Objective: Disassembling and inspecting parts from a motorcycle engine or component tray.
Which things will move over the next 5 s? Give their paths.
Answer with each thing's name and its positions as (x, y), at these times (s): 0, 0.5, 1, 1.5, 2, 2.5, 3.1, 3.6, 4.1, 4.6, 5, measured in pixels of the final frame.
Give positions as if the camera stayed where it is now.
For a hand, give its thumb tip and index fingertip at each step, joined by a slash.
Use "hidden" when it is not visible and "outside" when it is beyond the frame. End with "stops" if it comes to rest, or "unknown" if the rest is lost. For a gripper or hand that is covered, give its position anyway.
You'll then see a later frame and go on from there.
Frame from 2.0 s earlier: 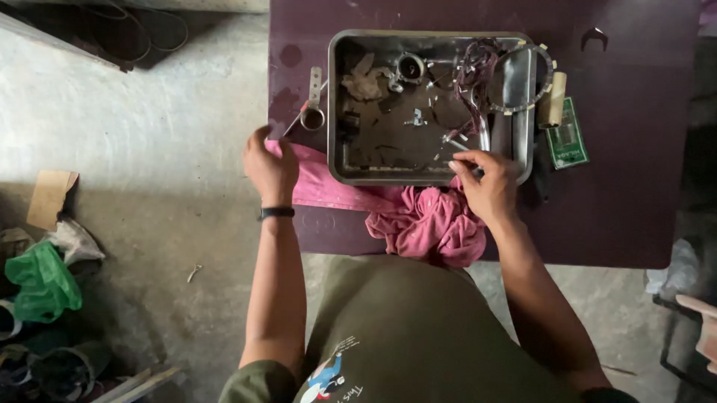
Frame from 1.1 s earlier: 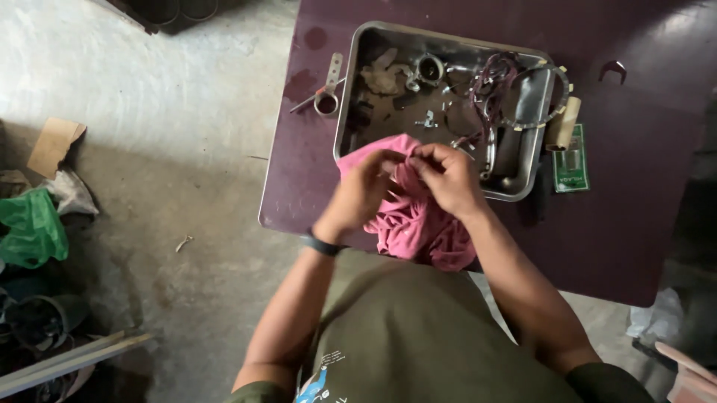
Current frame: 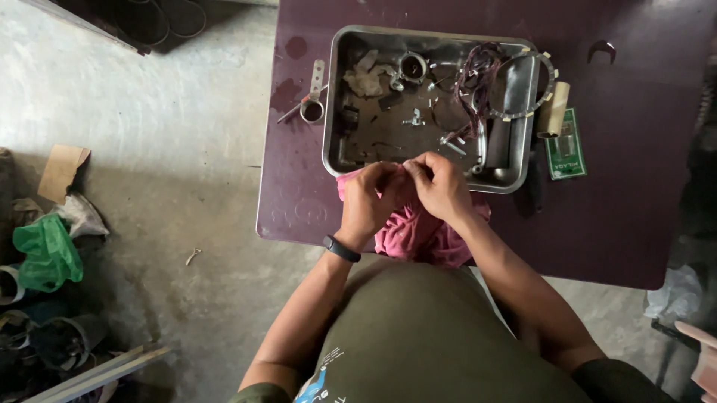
thin metal needle: hidden hidden hidden hidden hidden hidden hidden hidden (429, 137) (395, 159) (364, 179)
left hand: (399, 177)/(397, 168) (390, 167)/(388, 166) (401, 177)/(395, 179) (393, 165)/(388, 175) (395, 166)/(393, 164) (395, 167)/(395, 164) (403, 186)/(403, 168) (399, 180)/(391, 174) (365, 159)/(366, 164) (369, 176)/(368, 156) (348, 174)/(351, 168)
right hand: (407, 164)/(411, 166) (401, 169)/(401, 160) (408, 169)/(402, 174) (409, 174)/(408, 171) (414, 157)/(402, 156) (407, 172)/(401, 157) (414, 179)/(411, 177) (408, 171)/(402, 167) (441, 128)/(454, 124) (405, 151)/(417, 142) (378, 187)/(381, 181)

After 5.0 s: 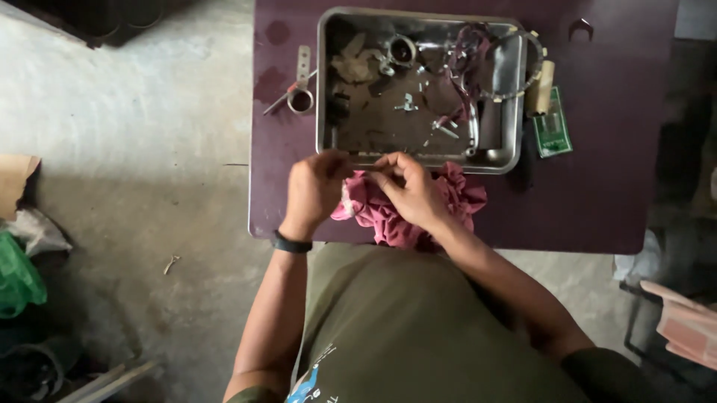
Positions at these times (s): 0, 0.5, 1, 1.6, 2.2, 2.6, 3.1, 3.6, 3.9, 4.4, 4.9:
thin metal needle: (361, 169) (357, 154) hidden hidden (324, 157) (309, 163) (292, 163) (304, 163) (307, 165) (310, 162) (318, 158)
silver bolt: (446, 130) (438, 128) (438, 127) (375, 148) (303, 151) (286, 160) (273, 167) (286, 165) (289, 167) (292, 165) (299, 160)
bundle of maroon wires: (465, 63) (465, 63) (465, 63) (465, 63) (465, 63) (465, 63) (465, 63) (465, 63) (441, 73) (437, 72) (562, 43)
toothed clutch plate ring: (511, 65) (511, 65) (511, 65) (511, 65) (511, 65) (511, 65) (511, 65) (514, 72) (487, 84) (489, 85) (538, 86)
small silver metal fitting: (407, 104) (407, 104) (407, 104) (407, 104) (407, 104) (417, 120) (431, 105) stops
left hand: (344, 165)/(347, 159) (347, 154)/(347, 151) (395, 146)/(397, 138) (383, 150)/(386, 146) (310, 148)/(312, 134) (294, 156)/(296, 142) (260, 159)/(282, 144) (272, 157)/(295, 144) (276, 159)/(299, 145) (280, 156)/(302, 143) (287, 150)/(309, 139)
right hand: (375, 176)/(377, 170) (442, 135)/(450, 130) (440, 130)/(436, 128) (393, 171)/(392, 159) (417, 134)/(417, 102) (414, 129)/(416, 122) (472, 112)/(479, 101) (462, 121)/(480, 97) (453, 102)/(462, 97) (441, 108)/(453, 104) (555, 44)/(558, 41)

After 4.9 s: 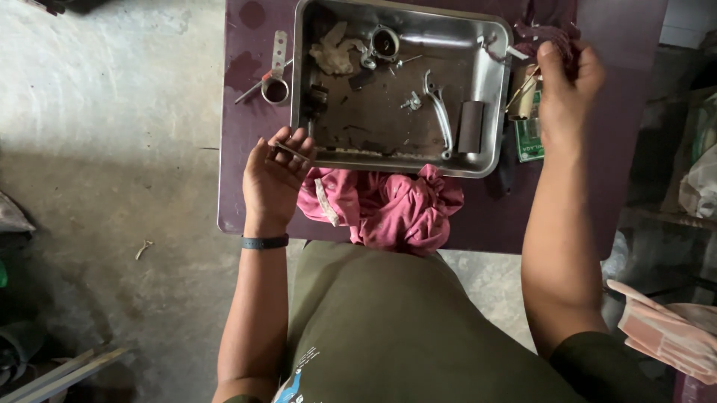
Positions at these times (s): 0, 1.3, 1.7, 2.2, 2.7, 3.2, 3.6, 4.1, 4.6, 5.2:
thin metal needle: (294, 151) (307, 158) (312, 163) hidden hidden hidden hidden hidden hidden hidden
silver bolt: (272, 153) hidden hidden hidden (333, 151) (331, 150) (342, 159) (351, 157) (345, 160) hidden
bundle of maroon wires: (551, 47) (429, 74) stops
toothed clutch plate ring: (524, 90) (441, 95) stops
dark brown sandpaper roll: (470, 127) (473, 123) (478, 124) (427, 120) (378, 139) (377, 137) (380, 143) (402, 142) (389, 142) (357, 154)
left hand: (261, 142)/(285, 131) (275, 146)/(302, 137) (288, 149)/(311, 141) (294, 151)/(303, 138) (367, 156)/(363, 146) (364, 148)/(353, 133) (372, 155)/(371, 147) (373, 149)/(385, 153) (370, 157)/(363, 152) (260, 80)/(251, 74)
right hand: (544, 47)/(548, 43) (467, 125)/(485, 99) (468, 126)/(485, 113) (461, 114)/(452, 108) (401, 157)/(383, 147) (393, 146)/(398, 147) (409, 143)/(412, 149) (445, 136)/(441, 151) (385, 149)/(400, 144) (343, 151)/(361, 147)

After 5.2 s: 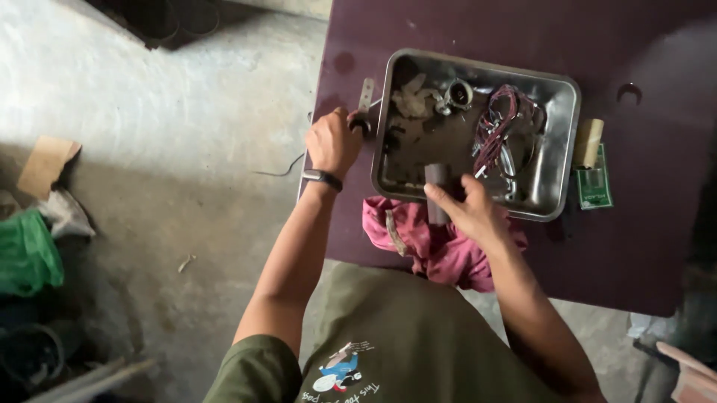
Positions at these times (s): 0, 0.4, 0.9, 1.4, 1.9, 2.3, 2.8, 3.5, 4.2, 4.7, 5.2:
dark brown sandpaper roll: (439, 193) (436, 194) (446, 203) (363, 230) (212, 389) outside outside outside outside outside outside
metal ring with perforated tab: (361, 116) (357, 112) (345, 134) (322, 251) (216, 396) outside outside outside outside outside outside
thin metal tool with red band: (361, 110) (367, 108) (360, 130) (312, 240) outside outside outside outside outside outside outside
left hand: (355, 122)/(347, 117) (364, 131)/(352, 129) (363, 149)/(354, 142) (324, 260)/(318, 248) outside/(207, 390) outside outside outside outside outside outside
right hand: (430, 190)/(440, 187) (428, 189)/(438, 189) (438, 200)/(445, 202) (359, 232)/(355, 225) (196, 392)/(204, 394) outside outside outside outside outside outside

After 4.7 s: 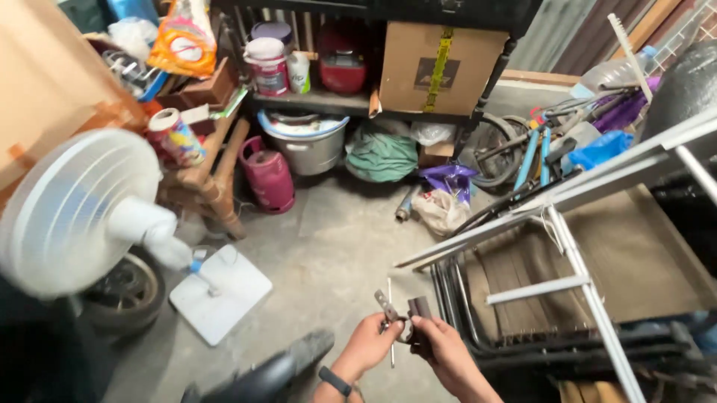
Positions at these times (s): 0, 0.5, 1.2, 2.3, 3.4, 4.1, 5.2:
dark brown sandpaper roll: (420, 322) (442, 167) outside outside outside outside outside
metal ring with perforated tab: (398, 319) (424, 173) outside outside outside outside outside
thin metal tool with red band: (391, 319) (419, 164) outside outside hidden hidden outside
left hand: (399, 329)/(397, 332) (419, 160)/(421, 175) outside outside outside outside (422, 1)/outside
right hand: (419, 324)/(413, 328) (436, 165)/(432, 169) outside outside outside outside outside

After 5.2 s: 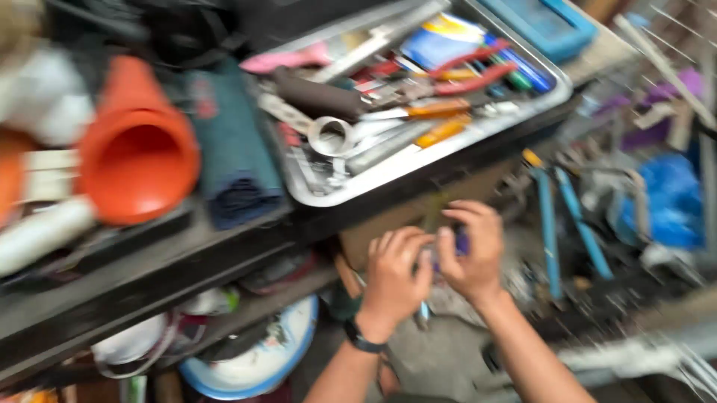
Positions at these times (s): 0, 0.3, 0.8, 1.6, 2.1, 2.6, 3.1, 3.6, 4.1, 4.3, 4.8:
left hand: (426, 255)/(429, 238) (447, 301)/(451, 278) outside outside outside outside outside unknown
right hand: (446, 229)/(450, 213) (481, 306)/(502, 269) outside outside outside outside unknown

